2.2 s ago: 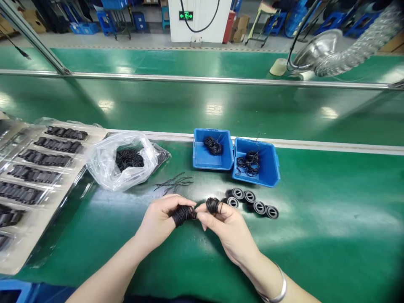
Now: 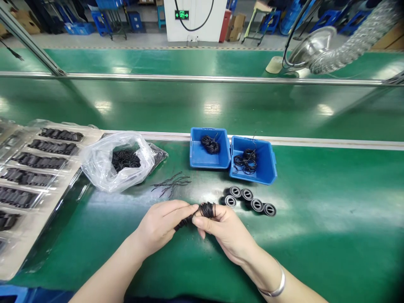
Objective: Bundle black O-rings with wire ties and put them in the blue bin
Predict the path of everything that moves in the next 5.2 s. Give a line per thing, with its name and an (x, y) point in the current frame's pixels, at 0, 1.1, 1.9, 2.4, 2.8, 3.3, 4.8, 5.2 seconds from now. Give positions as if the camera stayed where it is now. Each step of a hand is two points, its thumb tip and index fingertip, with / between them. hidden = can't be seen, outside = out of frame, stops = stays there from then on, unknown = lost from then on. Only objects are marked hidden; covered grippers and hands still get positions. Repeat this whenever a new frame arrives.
bunch of black O-rings: (184, 222) (175, 211) (192, 226) (181, 219) (180, 220) (174, 210) (179, 217) (177, 217)
stack of black O-rings: (207, 210) (213, 198) (208, 199) (205, 206) (205, 204) (211, 199) (207, 210) (209, 203)
left hand: (176, 213)/(198, 208) (182, 204)/(191, 202) (194, 221)/(206, 220) (187, 214)/(196, 210) (187, 214)/(198, 216) (181, 206)/(187, 200) (187, 213)/(195, 208) (187, 215)/(194, 208)
right hand: (193, 222)/(197, 227) (208, 198)/(202, 202) (205, 203)/(199, 198) (194, 214)/(194, 211) (197, 209)/(194, 212) (204, 202)/(200, 211) (192, 220)/(193, 219) (201, 207)/(202, 216)

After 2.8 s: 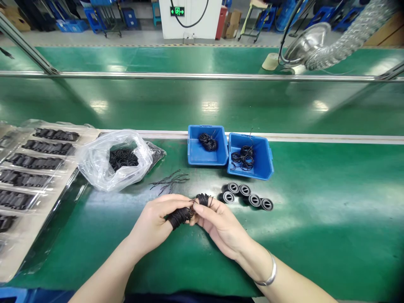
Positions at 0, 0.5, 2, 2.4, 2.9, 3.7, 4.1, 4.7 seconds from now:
bunch of black O-rings: (179, 217) (173, 207) (178, 214) (176, 214) (175, 211) (170, 207) (175, 212) (181, 216)
stack of black O-rings: (203, 200) (209, 195) (206, 206) (208, 199) (211, 195) (211, 192) (209, 199) (206, 207)
left hand: (186, 211)/(197, 212) (180, 204)/(186, 197) (186, 210)/(194, 205) (186, 211)/(193, 204) (183, 210)/(192, 202) (180, 204)/(187, 199) (183, 207)/(192, 203) (184, 210)/(195, 204)
right hand: (196, 205)/(193, 208) (202, 199)/(198, 207) (191, 216)/(193, 215) (200, 203)/(201, 212) (203, 198)/(200, 205) (208, 194)/(203, 196) (196, 207)/(200, 210) (191, 218)/(192, 217)

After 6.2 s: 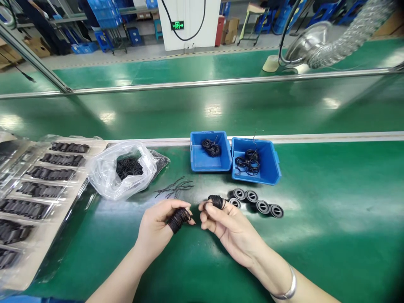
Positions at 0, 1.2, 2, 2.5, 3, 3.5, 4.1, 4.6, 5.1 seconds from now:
bunch of black O-rings: (179, 219) (183, 223) (186, 230) (175, 212) (180, 219) (185, 223) (174, 217) (180, 218) (186, 226)
stack of black O-rings: (216, 202) (212, 211) (208, 214) (214, 202) (217, 202) (212, 211) (212, 205) (217, 204) (210, 214)
left hand: (185, 213)/(190, 210) (194, 218)/(196, 218) (182, 221)/(202, 218) (183, 204)/(183, 203) (187, 213)/(191, 212) (186, 216)/(201, 207) (182, 209)/(193, 204) (186, 213)/(192, 211) (189, 220)/(200, 211)
right hand: (209, 205)/(203, 210) (196, 223)/(198, 225) (201, 221)/(204, 230) (212, 203)/(203, 208) (208, 207)/(207, 214) (197, 221)/(197, 222) (207, 208)/(204, 218) (204, 209)/(204, 215) (195, 229)/(199, 229)

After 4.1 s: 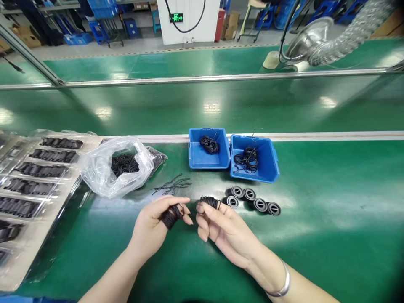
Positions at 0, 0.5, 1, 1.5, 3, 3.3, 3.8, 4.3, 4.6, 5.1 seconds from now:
bunch of black O-rings: (171, 215) (177, 217) (183, 224) (185, 228) (179, 223) (173, 211) (177, 216) (181, 221) stops
stack of black O-rings: (210, 203) (215, 203) (208, 213) (209, 210) (211, 210) (212, 197) (214, 199) (209, 211) stops
left hand: (180, 207)/(191, 202) (184, 211)/(189, 209) (186, 218)/(198, 209) (179, 220)/(199, 215) (187, 218)/(197, 213) (180, 208)/(186, 204) (181, 210)/(190, 207) (183, 214)/(194, 210) (185, 217)/(194, 213) (180, 217)/(195, 214)
right hand: (205, 206)/(202, 216) (202, 207)/(201, 213) (192, 228)/(196, 227) (197, 225)/(198, 226) (195, 218)/(199, 226) (206, 203)/(202, 204) (209, 201)/(203, 206) (193, 222)/(195, 220) (196, 218)/(199, 227) (197, 218)/(201, 227)

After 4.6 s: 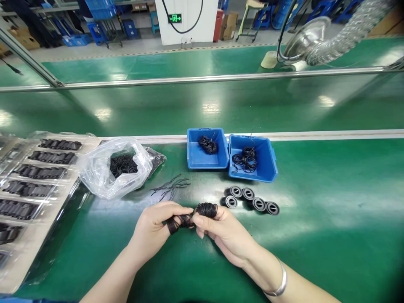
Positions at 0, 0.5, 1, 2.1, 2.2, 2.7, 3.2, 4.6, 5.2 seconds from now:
bunch of black O-rings: (180, 222) (180, 224) (180, 223) (179, 220) (180, 220) (173, 214) (179, 220) (179, 220) (171, 211)
stack of black O-rings: (206, 210) (205, 210) (206, 209) (206, 212) (207, 211) (209, 203) (208, 212) (208, 208) (207, 202)
left hand: (183, 217)/(193, 213) (179, 217)/(194, 214) (178, 216)/(195, 212) (182, 214)/(191, 210) (183, 214)/(192, 211) (179, 207)/(184, 204) (183, 214)/(192, 209) (184, 214)/(195, 208) (175, 207)/(183, 202)
right hand: (194, 218)/(197, 227) (196, 218)/(199, 228) (197, 215)/(202, 226) (191, 223)/(192, 221) (191, 221)/(194, 224) (202, 207)/(195, 207) (193, 222)/(195, 223) (193, 216)/(195, 224) (203, 203)/(195, 206)

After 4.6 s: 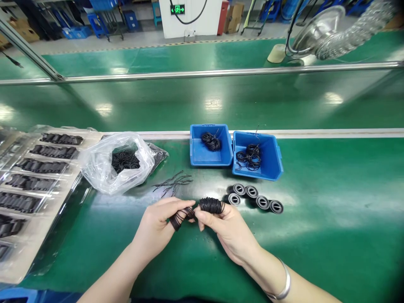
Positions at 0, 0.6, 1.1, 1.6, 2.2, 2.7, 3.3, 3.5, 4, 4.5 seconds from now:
bunch of black O-rings: (182, 216) (173, 208) (177, 215) (179, 217) (175, 212) (143, 211) (141, 207) stops
stack of black O-rings: (211, 205) (211, 199) (213, 198) (211, 203) (213, 201) (206, 212) (204, 227) (193, 236) (165, 248) (154, 247)
left hand: (186, 211)/(198, 205) (177, 204)/(185, 199) (182, 208)/(192, 205) (184, 210)/(194, 206) (179, 207)/(190, 203) (135, 211)/(143, 212) (202, 239)/(220, 216) (202, 240)/(214, 231) (182, 249)/(187, 239) (169, 252)/(169, 242)
right hand: (196, 213)/(198, 221) (206, 200)/(198, 203) (206, 202)/(199, 201) (198, 208)/(199, 215) (204, 204)/(201, 210) (198, 218)/(192, 217) (186, 242)/(182, 234) (183, 255)/(176, 249) (157, 288)/(148, 261) outside/(142, 256)

